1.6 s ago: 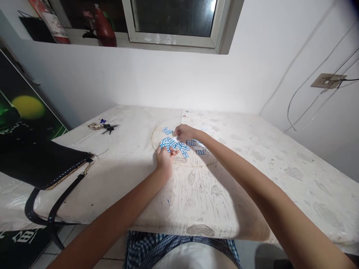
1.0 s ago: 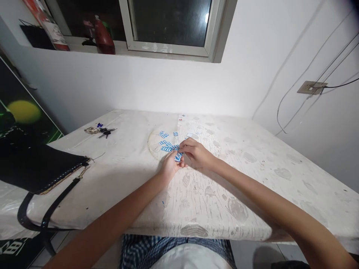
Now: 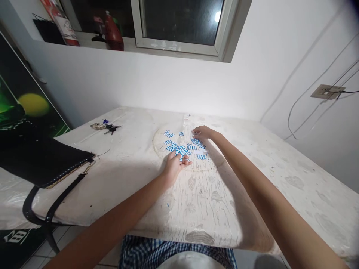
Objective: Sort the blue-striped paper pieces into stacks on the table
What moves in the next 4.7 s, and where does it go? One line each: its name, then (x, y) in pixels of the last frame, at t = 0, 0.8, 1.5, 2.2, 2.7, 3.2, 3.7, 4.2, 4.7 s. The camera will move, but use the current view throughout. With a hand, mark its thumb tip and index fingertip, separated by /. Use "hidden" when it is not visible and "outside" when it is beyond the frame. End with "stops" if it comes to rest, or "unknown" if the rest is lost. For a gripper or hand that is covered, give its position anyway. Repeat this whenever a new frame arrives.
stack of blue-striped paper pieces: (182, 153) (188, 154) (191, 158) (190, 155) (189, 156) (189, 160) (188, 155) stops
blue-striped paper piece: (196, 134) (194, 139) (193, 150) hidden hidden hidden hidden hidden hidden
left hand: (182, 155)/(180, 150) (188, 153)/(186, 153) (193, 159)/(193, 156) (192, 159)/(188, 157) (190, 159)/(186, 156) (188, 151)/(193, 155) (191, 157)/(187, 155) (190, 154)/(183, 152) (189, 156)/(183, 152)
right hand: (195, 138)/(194, 136) (195, 138)/(192, 137) (197, 149)/(192, 147) (212, 134)/(205, 131) (207, 133)/(203, 133) (193, 158)/(187, 155) (208, 146)/(201, 144) (201, 152)/(200, 146) (203, 151)/(200, 142)

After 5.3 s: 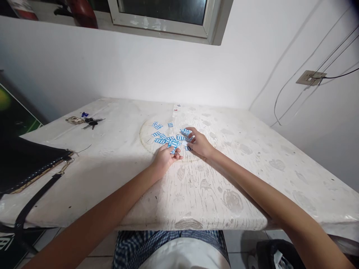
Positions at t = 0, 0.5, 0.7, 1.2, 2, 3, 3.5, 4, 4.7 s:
stack of blue-striped paper pieces: (174, 147) (174, 148) (175, 147) (178, 152) (182, 150) (181, 151) (181, 151) (175, 149) (183, 151)
blue-striped paper piece: (186, 143) (186, 142) (186, 142) (180, 148) hidden hidden hidden hidden hidden
blue-striped paper piece: (188, 149) (188, 149) (188, 149) hidden hidden hidden hidden (189, 149) (191, 141)
left hand: (177, 147)/(171, 145) (177, 147)/(172, 145) (176, 148)/(171, 145) (178, 144)/(183, 149) (179, 152)/(182, 152) (178, 153)/(182, 151) (180, 154)/(184, 151) (174, 145)/(177, 143) (179, 153)/(180, 151)
right hand: (190, 144)/(185, 130) (192, 145)/(187, 135) (192, 144)/(186, 130) (188, 145)/(181, 147) (187, 152)/(180, 148) (188, 153)/(182, 149) (189, 149)/(183, 142) (193, 151)/(186, 144) (198, 145)/(188, 133)

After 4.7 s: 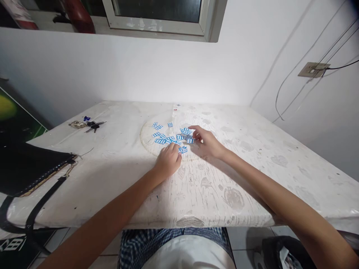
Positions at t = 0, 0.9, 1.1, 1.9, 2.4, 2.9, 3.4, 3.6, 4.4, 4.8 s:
blue-striped paper piece: (190, 140) (183, 149) hidden hidden hidden hidden hidden hidden hidden hidden
blue-striped paper piece: (157, 126) (157, 126) (157, 126) (157, 126) (157, 126) (153, 125) (151, 120) (160, 117) (162, 118) (148, 127)
left hand: (179, 153)/(180, 151) (187, 160)/(181, 152) (184, 156)/(182, 151) (180, 151)/(182, 150) (179, 152)/(181, 152) (176, 156)/(179, 155) (174, 159)/(181, 154) stops
right hand: (197, 144)/(188, 132) (189, 150)/(187, 152) (187, 151)/(184, 150) (188, 154)/(187, 156) (186, 145)/(184, 139) (160, 128)/(151, 126) (158, 126)/(157, 127) (167, 122)/(164, 125) (168, 125)/(164, 124) (153, 134)/(151, 132)

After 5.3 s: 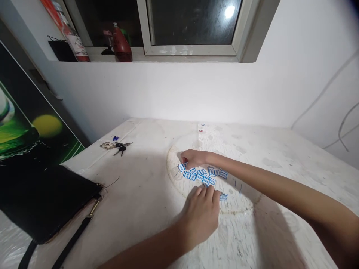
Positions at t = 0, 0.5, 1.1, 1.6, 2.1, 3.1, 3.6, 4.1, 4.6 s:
left hand: (212, 205)/(219, 199) (216, 203)/(219, 199) (215, 204)/(218, 201) (216, 205)/(220, 196) (214, 203)/(218, 201) (219, 203)/(221, 194) stops
right hand: (188, 170)/(184, 165) (190, 166)/(188, 163) (189, 168)/(189, 166) (186, 170)/(187, 167) (188, 162)/(185, 161) (233, 200)/(226, 200) (232, 204)/(224, 200) (231, 204)/(222, 188) (231, 195)/(225, 180)

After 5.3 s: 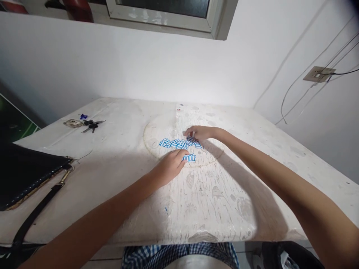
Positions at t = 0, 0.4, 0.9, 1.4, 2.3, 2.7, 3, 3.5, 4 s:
stack of blue-striped paper pieces: (190, 158) (190, 160) (195, 165) (197, 168) (201, 174) stops
pile of blue-striped paper pieces: (181, 143) (180, 146) (180, 150) (186, 153) (184, 158) (184, 159) (185, 159) stops
left hand: (185, 160)/(190, 156) (187, 162)/(192, 159) (188, 167)/(194, 165) (190, 169)/(197, 167) (191, 177)/(198, 178) (189, 179)/(196, 180) (189, 179)/(197, 179) (188, 180)/(196, 181) (187, 182)/(195, 182)
right hand: (197, 138)/(185, 138) (192, 141)/(181, 142) (175, 143)/(164, 151) (190, 146)/(175, 150) (178, 153)/(181, 157) (180, 160)/(178, 153) (179, 159)/(176, 152) (180, 159)/(172, 149) (179, 160)/(168, 150)

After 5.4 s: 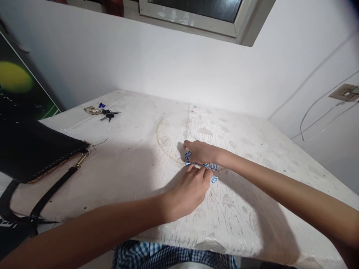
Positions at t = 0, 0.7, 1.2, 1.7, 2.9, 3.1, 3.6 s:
stack of blue-striped paper pieces: (214, 179) (213, 179) (217, 183) (217, 183) (196, 155) stops
pile of blue-striped paper pieces: (196, 163) (197, 163) (197, 163) (196, 162) (210, 158) (208, 159) (201, 158)
left hand: (198, 183)/(209, 182) (198, 183)/(208, 184) (201, 185)/(209, 188) (199, 185)/(210, 187) (196, 158)/(199, 154) (195, 159)/(199, 154) (194, 158)/(199, 149)
right hand: (193, 160)/(185, 150) (191, 160)/(186, 147) (190, 161)/(186, 146) (191, 162)/(186, 149) (215, 155)/(207, 152) (212, 159)/(204, 155) (206, 155)/(197, 152)

